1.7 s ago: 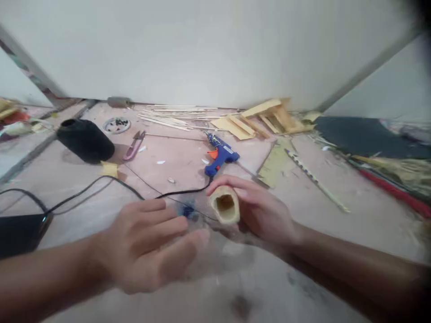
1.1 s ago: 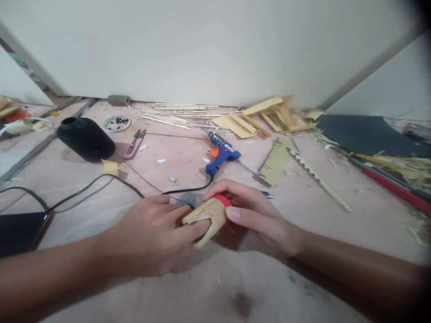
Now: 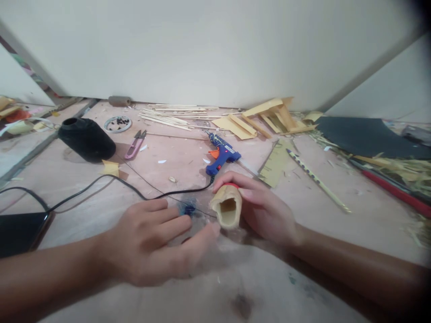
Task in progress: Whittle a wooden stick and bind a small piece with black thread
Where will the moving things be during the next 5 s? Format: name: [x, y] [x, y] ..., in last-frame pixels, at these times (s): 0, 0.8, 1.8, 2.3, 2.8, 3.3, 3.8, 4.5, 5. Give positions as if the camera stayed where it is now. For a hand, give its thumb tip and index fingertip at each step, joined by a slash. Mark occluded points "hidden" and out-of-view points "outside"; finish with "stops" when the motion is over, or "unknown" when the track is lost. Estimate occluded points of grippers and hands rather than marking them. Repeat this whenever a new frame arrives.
bamboo tube piece with red cap: [227, 205] [209, 211] [211, 221] [224, 197] [232, 201] [239, 201] [221, 212] [212, 218] [210, 217]
left hand: [185, 237]/[211, 232] [193, 240]/[205, 237] [188, 250]/[200, 253] [180, 239]/[185, 256] unknown
right hand: [237, 191]/[220, 190] [224, 219]/[216, 196] [221, 240]/[215, 208] [239, 194]/[221, 185] [240, 187]/[218, 184] [238, 186]/[222, 190] [232, 198]/[218, 196] [225, 212]/[212, 202] [225, 210]/[210, 201]

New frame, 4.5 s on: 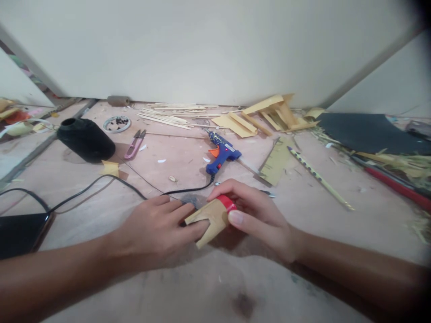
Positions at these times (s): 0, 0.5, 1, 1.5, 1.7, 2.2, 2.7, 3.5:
bamboo tube piece with red cap: [212, 218] [211, 216] [211, 217] [213, 214] [214, 210] [214, 217] [218, 214] [222, 211]
left hand: [192, 227]/[200, 226] [191, 228]/[200, 224] [191, 228]/[197, 228] [193, 227]/[201, 223] [191, 223]/[202, 217] [188, 234]/[205, 228] [187, 239]/[195, 241] [191, 234]/[215, 217]
right hand: [226, 211]/[212, 202] [225, 209]/[210, 200] [224, 214]/[210, 201] [226, 208]/[213, 198] [228, 203]/[216, 196] [227, 207]/[213, 201] [232, 202]/[217, 197] [233, 194]/[217, 194]

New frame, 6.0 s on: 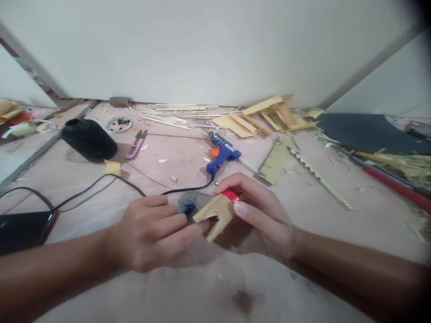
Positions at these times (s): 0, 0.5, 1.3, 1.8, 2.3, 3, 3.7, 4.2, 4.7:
bamboo tube piece with red cap: [218, 214] [216, 213] [203, 232] [212, 224] [202, 219] [203, 210] [200, 203] [200, 214] [206, 220]
black thread strand: [160, 182] [160, 182] [161, 185] [170, 184] [172, 186] [168, 184] [160, 184] [144, 176] [151, 180]
left hand: [191, 231]/[206, 222] [188, 233]/[196, 228] [198, 273]/[204, 280] [229, 282]/[233, 273] unknown
right hand: [233, 203]/[219, 195] [230, 203]/[217, 195] [216, 219]/[198, 219] [225, 260]/[204, 237] [227, 228]/[211, 222] [220, 232]/[199, 212] [218, 229]/[208, 225] [215, 240]/[208, 222] [220, 217]/[216, 221]

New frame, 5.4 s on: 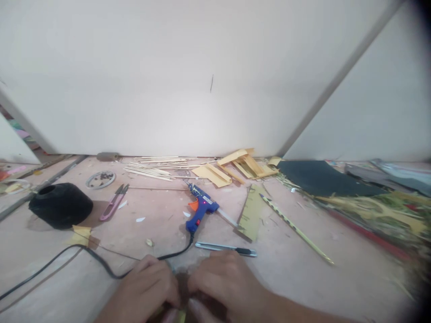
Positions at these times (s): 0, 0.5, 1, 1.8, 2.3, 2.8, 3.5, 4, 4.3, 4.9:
bamboo tube piece with red cap: [179, 314] [169, 301] [159, 290] hidden hidden [98, 309] hidden hidden hidden hidden
thin wooden stick: hidden hidden hidden [317, 184] [249, 200] [232, 193] [202, 217] [273, 177] [302, 173] [276, 153]
bunch of yellow bamboo offcuts: [243, 164] [243, 164] [243, 164] [243, 164] [243, 164] [243, 164] [243, 164] [243, 164] [239, 162] [270, 165]
black thread strand: [121, 255] [114, 253] [107, 251] hidden hidden [143, 279] [145, 281] hidden hidden hidden
right hand: [196, 303]/[191, 306] [254, 196]/[249, 198] [291, 185]/[296, 183] [299, 153]/[297, 168] [270, 167]/[271, 183] [259, 165]/[257, 176] [227, 197]/[225, 202] [273, 152]/[266, 172] [246, 163]/[251, 166] [240, 165]/[241, 160]

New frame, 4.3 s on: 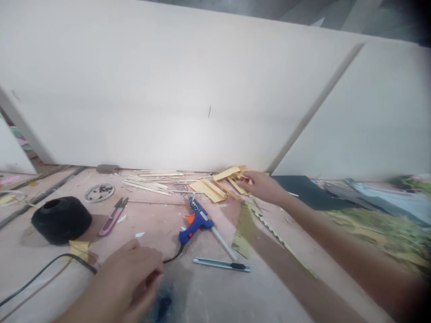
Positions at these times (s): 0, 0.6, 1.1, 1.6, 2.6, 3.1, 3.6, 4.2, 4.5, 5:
thin wooden stick: [286, 192] [265, 172] [245, 182] [266, 171] hidden hidden hidden hidden hidden hidden
bunch of yellow bamboo offcuts: [233, 179] [259, 183] [253, 186] [253, 186] [255, 182] [258, 183] [256, 186] [262, 182] [253, 185] [240, 180]
flat yellow bamboo slat: [209, 189] [209, 189] [210, 190] [224, 176] [224, 179] [247, 179] [217, 189] stops
right hand: [239, 180]/[243, 183] [234, 181]/[235, 176] [217, 188]/[219, 185] [233, 166]/[233, 170] [227, 181]/[229, 178] [255, 175]/[252, 171] [244, 192]/[245, 178] [258, 167]/[254, 161] [264, 183]/[256, 174] [256, 181]/[255, 182]

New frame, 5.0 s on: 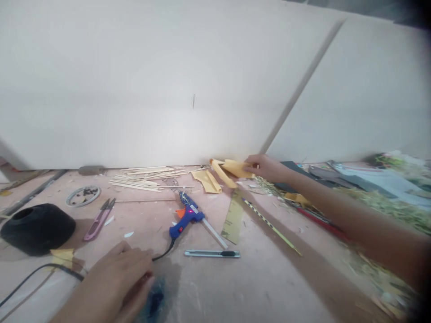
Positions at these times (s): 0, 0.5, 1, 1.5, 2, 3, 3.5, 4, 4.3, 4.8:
thin wooden stick: hidden hidden hidden hidden hidden hidden hidden [209, 285] [218, 322] outside
bunch of yellow bamboo offcuts: [229, 170] [218, 176] stops
dark sandpaper sheet: [291, 169] [281, 169] [295, 157] [283, 170] [281, 169] [294, 177] [286, 176] [313, 187] stops
left hand: [150, 276]/[148, 290] [149, 277]/[148, 290] [149, 277]/[147, 290] [149, 278]/[147, 292] [148, 276]/[147, 290] [151, 279]/[147, 295] [147, 274]/[144, 286] [166, 284]/[174, 254] outside [142, 302]/[150, 302]
right hand: [244, 170]/[244, 171] [270, 175]/[272, 172] [295, 158]/[299, 151] [284, 177]/[286, 175] [276, 180]/[270, 173] [274, 166]/[275, 161] [283, 172]/[279, 178] [244, 290]/[260, 313] [229, 259]/[235, 278] [185, 227]/[178, 228]

